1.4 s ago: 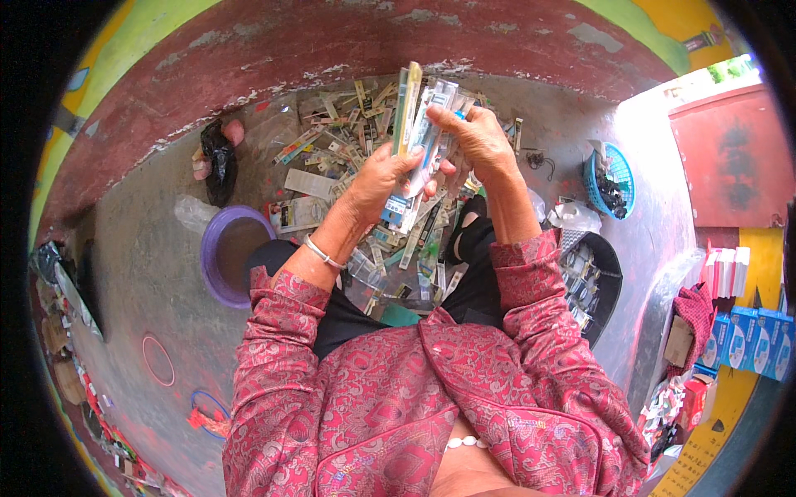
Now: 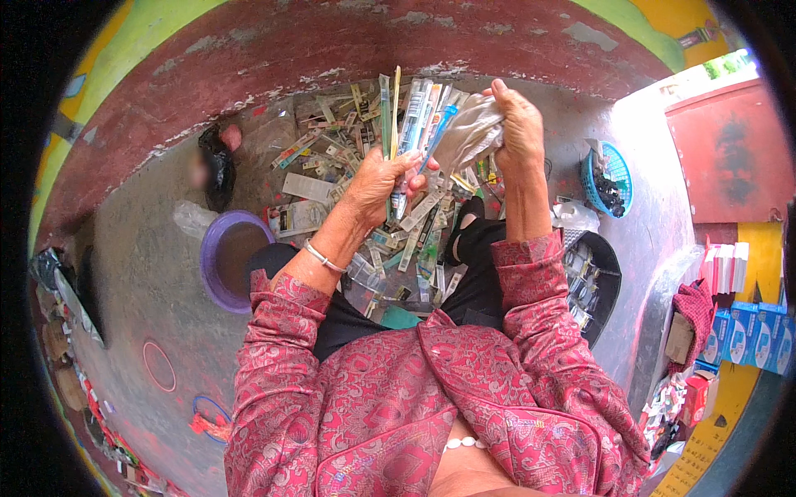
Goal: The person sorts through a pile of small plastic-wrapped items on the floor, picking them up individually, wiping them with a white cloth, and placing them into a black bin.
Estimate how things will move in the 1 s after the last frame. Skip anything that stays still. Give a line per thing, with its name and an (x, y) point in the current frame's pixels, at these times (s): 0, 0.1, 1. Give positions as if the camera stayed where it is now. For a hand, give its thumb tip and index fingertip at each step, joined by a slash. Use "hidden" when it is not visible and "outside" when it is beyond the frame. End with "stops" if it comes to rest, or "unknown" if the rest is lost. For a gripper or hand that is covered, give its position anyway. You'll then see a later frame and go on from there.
left hand: (422, 149)/(429, 153) (422, 151)/(428, 154) (426, 165)/(426, 166)
right hand: (486, 86)/(474, 94) (464, 100)/(462, 99) (483, 86)/(484, 85)

